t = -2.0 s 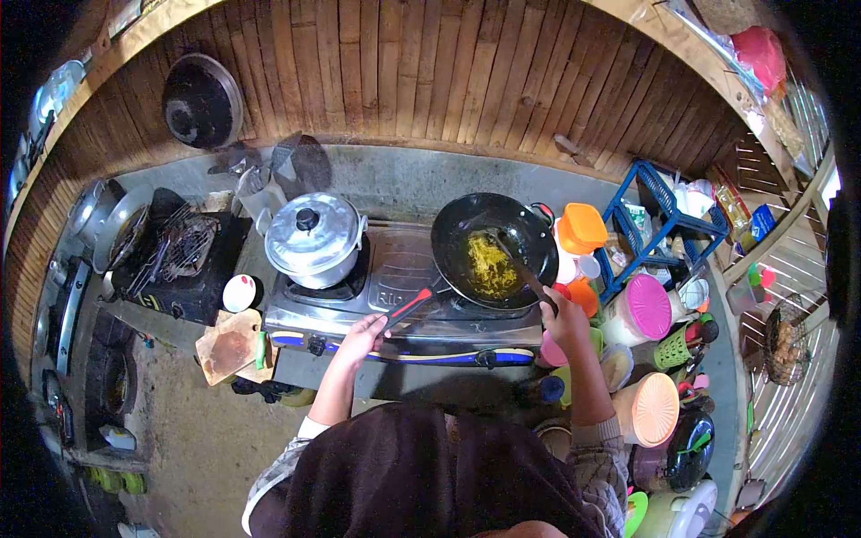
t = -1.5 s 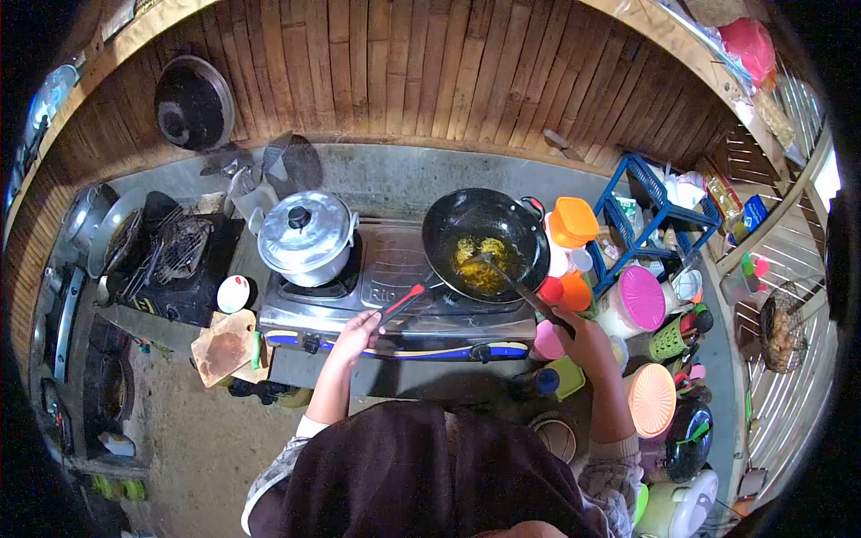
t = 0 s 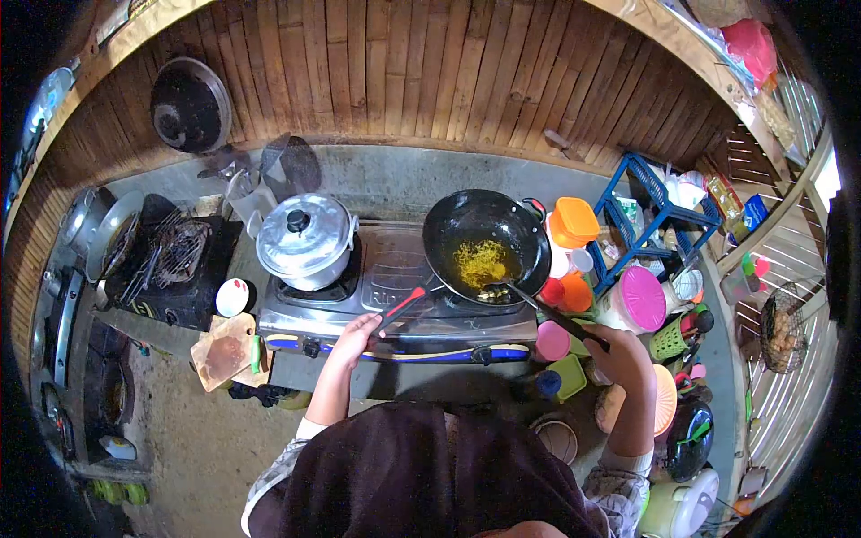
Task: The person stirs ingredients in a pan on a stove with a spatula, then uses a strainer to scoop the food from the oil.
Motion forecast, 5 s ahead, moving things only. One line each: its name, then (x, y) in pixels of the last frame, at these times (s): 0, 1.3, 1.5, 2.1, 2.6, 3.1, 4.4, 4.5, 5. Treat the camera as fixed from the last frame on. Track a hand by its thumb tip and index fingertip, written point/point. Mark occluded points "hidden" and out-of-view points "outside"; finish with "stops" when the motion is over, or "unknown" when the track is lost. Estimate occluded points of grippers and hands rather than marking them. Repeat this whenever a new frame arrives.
metal spatula with dark wooden handle: (545, 311) (534, 278) (543, 295) (559, 315) (559, 315) (553, 312) (518, 271) (525, 277) (544, 308)
right hand: (589, 341)/(589, 327) (559, 311)/(561, 296) (574, 328)/(576, 311) (604, 350)/(603, 331) (608, 351)/(607, 332) (600, 345)/(598, 328) (540, 299)/(545, 283) (547, 306)/(550, 288) (588, 341)/(588, 321)

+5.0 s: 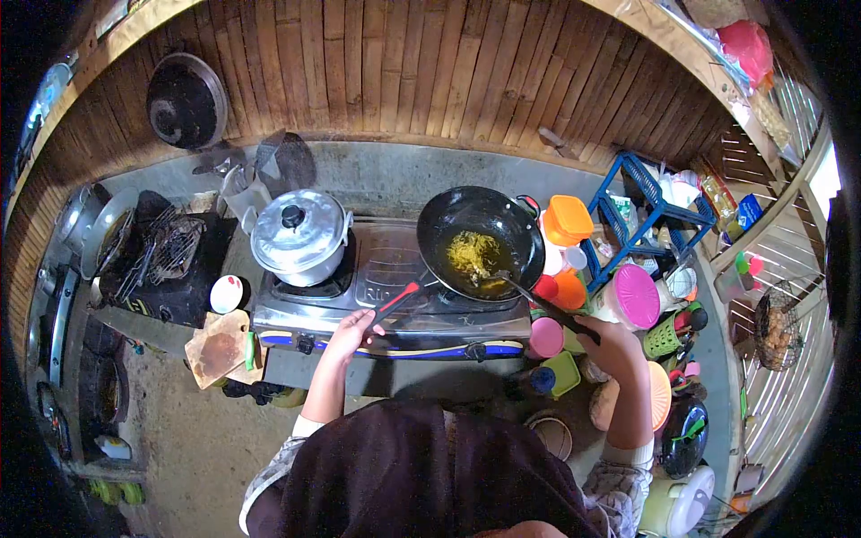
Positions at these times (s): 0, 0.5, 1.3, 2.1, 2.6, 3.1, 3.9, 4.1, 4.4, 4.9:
metal spatula with dark wooden handle: (538, 304) (538, 303) (510, 263) (538, 301) (514, 289) (492, 280) (494, 293) stops
left hand: (372, 308)/(377, 312) (371, 308)/(377, 310) (372, 309)/(379, 313) (372, 309)/(379, 313) (372, 318)/(376, 323) (385, 339)/(387, 332) (447, 359)/(452, 357) (457, 365)/(462, 363) (465, 377)/(469, 379) (497, 422)/(498, 426)
right hand: (582, 336)/(582, 316) (578, 336)/(577, 316) (529, 290)/(533, 275) (581, 340)/(580, 319) (536, 329)/(537, 306) (505, 328)/(513, 305) (471, 355)/(486, 353) (469, 353)/(484, 355) (476, 355)/(486, 361) (532, 466)/(542, 466)

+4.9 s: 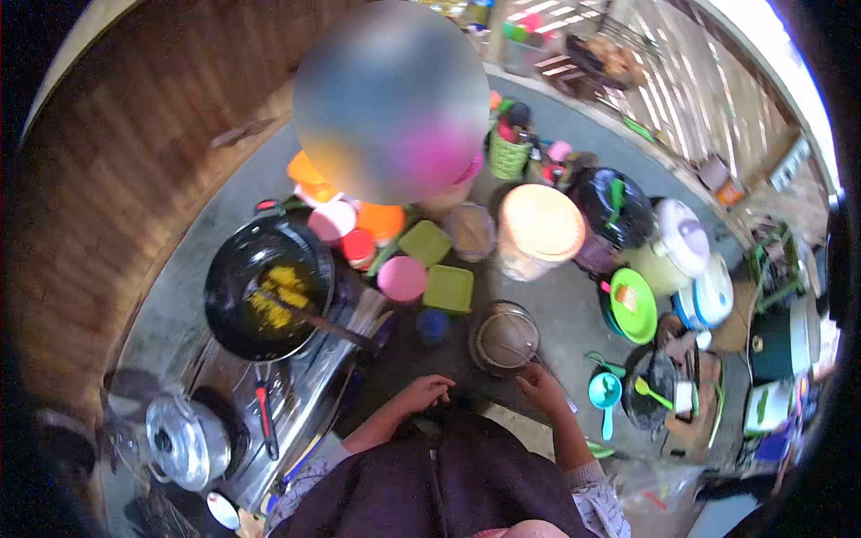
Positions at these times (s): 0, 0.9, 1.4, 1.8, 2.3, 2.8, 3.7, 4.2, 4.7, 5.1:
wire mesh strainer: (510, 340) (510, 340) (505, 336) (526, 323) (531, 319) (526, 326) (532, 326) (542, 329) (519, 312) (456, 293)
left hand: (446, 385)/(452, 383) (511, 373)/(515, 371) (533, 390)/(537, 388) (508, 383)/(513, 382) (506, 381)/(510, 379) (504, 383)/(509, 380) (513, 393)/(516, 390) (443, 397)/(449, 390) (333, 385)/(344, 374) (326, 353)/(341, 345)
right hand: (516, 379)/(524, 367) (537, 380)/(550, 365) (549, 377)/(557, 371) (560, 380)/(565, 369) (558, 379)/(557, 370) (555, 384)/(555, 373) (558, 390)/(554, 384) (560, 399)/(545, 403) (511, 405)/(497, 422) (463, 402)/(452, 413)

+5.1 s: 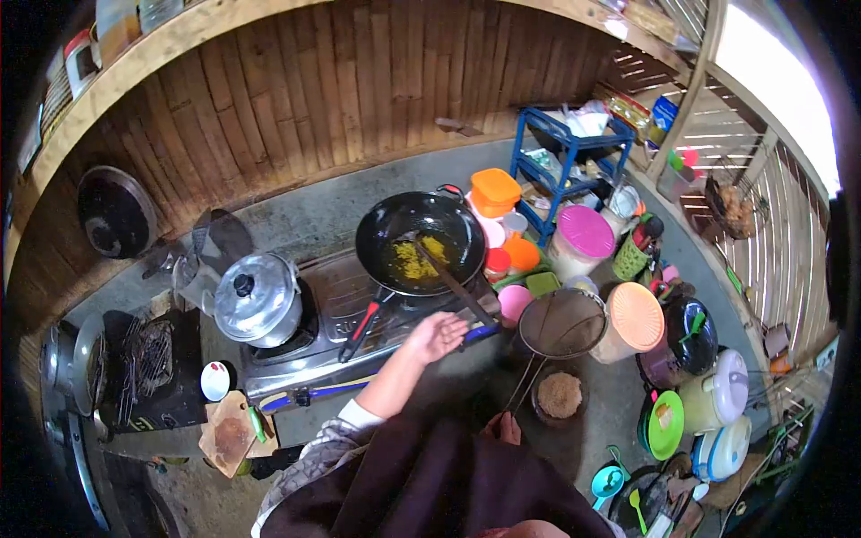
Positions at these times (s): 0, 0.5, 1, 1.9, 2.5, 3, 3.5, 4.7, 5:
metal spatula with dark wooden handle: (452, 282) (448, 282) (406, 272) (368, 273) (368, 283) (353, 270) (352, 274) (352, 280) (348, 280)
wire mesh strainer: (561, 324) (573, 284) (478, 218) (450, 212) (440, 236) (414, 252) (451, 231) (434, 225) (405, 256)
left hand: (448, 310)/(459, 314) (463, 296)/(466, 305) (415, 294)/(393, 278) (364, 289)/(354, 283) (355, 304)/(345, 295) (342, 298)/(334, 281) (339, 301)/(333, 285) (343, 309)/(335, 290) (338, 311)/(330, 293)
right hand: (517, 409)/(504, 414) (520, 376)/(512, 378) (525, 302)/(519, 296) (511, 236)/(503, 230) (497, 271)/(493, 264) (489, 270)/(483, 273) (511, 250)/(507, 242) (488, 262)/(488, 256) (475, 289)/(466, 277)

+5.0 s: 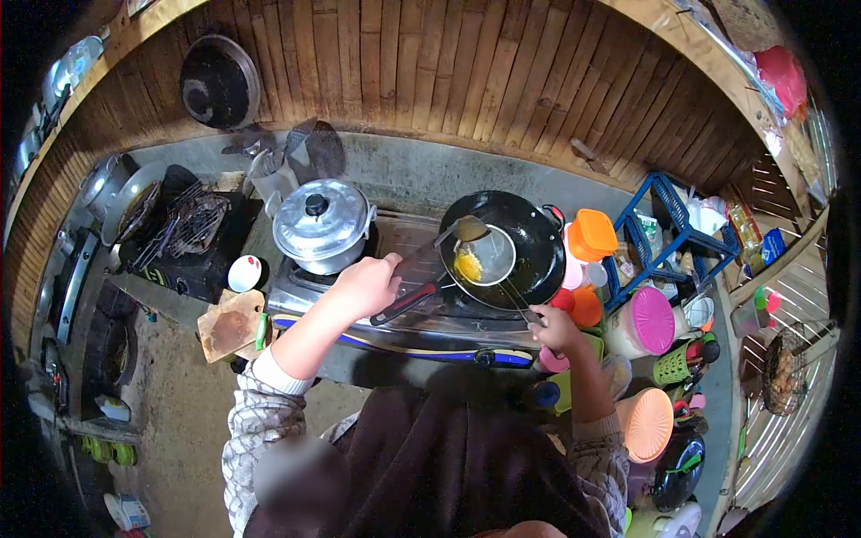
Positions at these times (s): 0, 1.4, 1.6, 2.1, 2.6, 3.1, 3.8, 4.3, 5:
metal spatula with dark wooden handle: (420, 253) (422, 253) (419, 250) (419, 253) (422, 251) (424, 265) stops
wire mesh strainer: (484, 256) (486, 256) (516, 237) (522, 239) (481, 257) (544, 234) (484, 265) (541, 233) (481, 262)
left hand: (396, 278)/(397, 256) (396, 283)/(397, 260) (394, 282)/(395, 257) (395, 286)/(397, 262) (396, 284)/(397, 260) (396, 294)/(398, 272) (396, 298)/(397, 275) (400, 307)/(400, 282) (397, 314)/(395, 289)
right hand: (530, 322)/(529, 305) (546, 317)/(539, 305) (563, 308)/(564, 302) (553, 304)/(559, 295) (539, 320)/(534, 309) (583, 289)/(584, 288) (547, 324)/(541, 315) (575, 301)/(578, 299) (533, 330)/(528, 317)

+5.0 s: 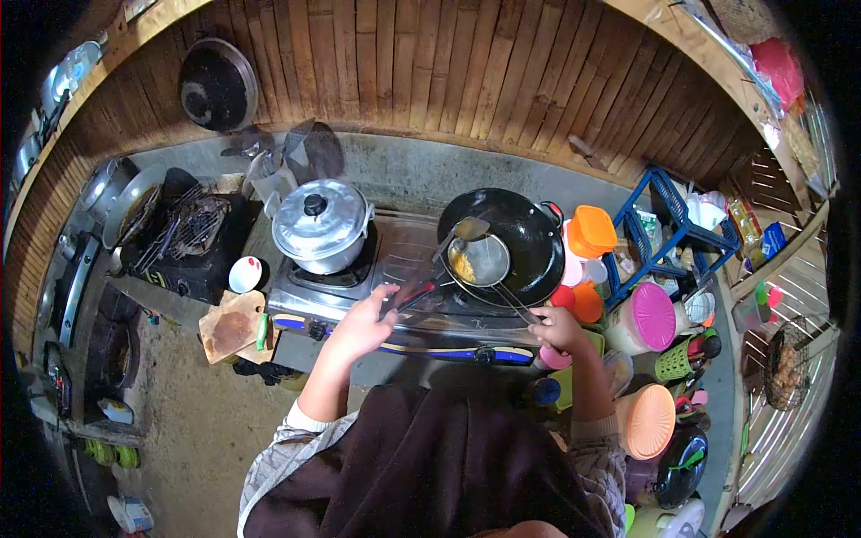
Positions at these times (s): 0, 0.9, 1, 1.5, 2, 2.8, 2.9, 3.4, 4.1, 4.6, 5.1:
wire mesh strainer: (479, 260) (507, 239) (487, 244) (493, 244) (532, 249) (502, 238) (522, 237) (505, 247) (507, 238) (532, 244) (478, 252)
right hand: (532, 326)/(527, 314) (535, 307)/(538, 288) (524, 312)/(526, 294) (535, 318)/(537, 303) (567, 310)/(573, 300) (540, 306)/(541, 292) (550, 304)/(552, 289) (546, 310)/(548, 301) (542, 315)/(541, 300) (557, 310)/(563, 300) (523, 321)/(518, 312)

